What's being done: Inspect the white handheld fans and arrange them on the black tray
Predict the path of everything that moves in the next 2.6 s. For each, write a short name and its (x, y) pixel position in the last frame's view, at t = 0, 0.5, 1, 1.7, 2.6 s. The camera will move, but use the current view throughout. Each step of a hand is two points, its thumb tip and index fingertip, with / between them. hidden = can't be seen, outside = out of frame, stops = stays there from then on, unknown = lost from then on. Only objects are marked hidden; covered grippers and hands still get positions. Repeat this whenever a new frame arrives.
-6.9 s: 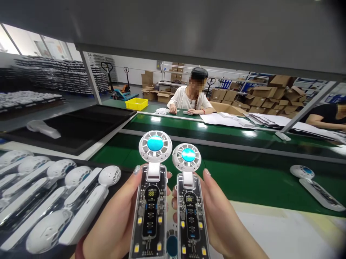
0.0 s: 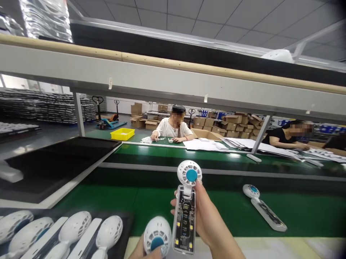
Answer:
white handheld fan: (187, 207) (190, 207) (180, 214) (128, 205) (125, 208)
white handheld fan: (263, 208) (263, 208) (263, 208) (229, 210) (182, 216)
right hand: (196, 179)/(177, 194) (199, 177)/(181, 182) (190, 182)/(172, 189) (223, 206)/(229, 204) (186, 187)/(173, 190)

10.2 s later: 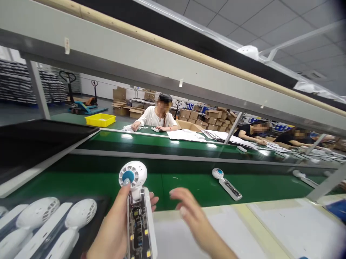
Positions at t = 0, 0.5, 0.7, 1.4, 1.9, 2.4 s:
white handheld fan: (138, 212) (101, 203) (113, 206) (118, 214) (108, 210) (120, 213)
white handheld fan: (227, 184) (217, 186) (203, 182) (149, 210) (151, 209) (158, 217)
left hand: (129, 182)/(142, 184) (84, 177)/(108, 182) (92, 179)/(117, 182) (108, 180)/(127, 184) (114, 185)/(130, 187) (119, 188)/(135, 195)
right hand: (180, 204)/(171, 192) (211, 182)/(213, 183) (197, 177)/(197, 178) (158, 182)/(146, 190) (147, 212)/(152, 184) (158, 192)/(155, 189)

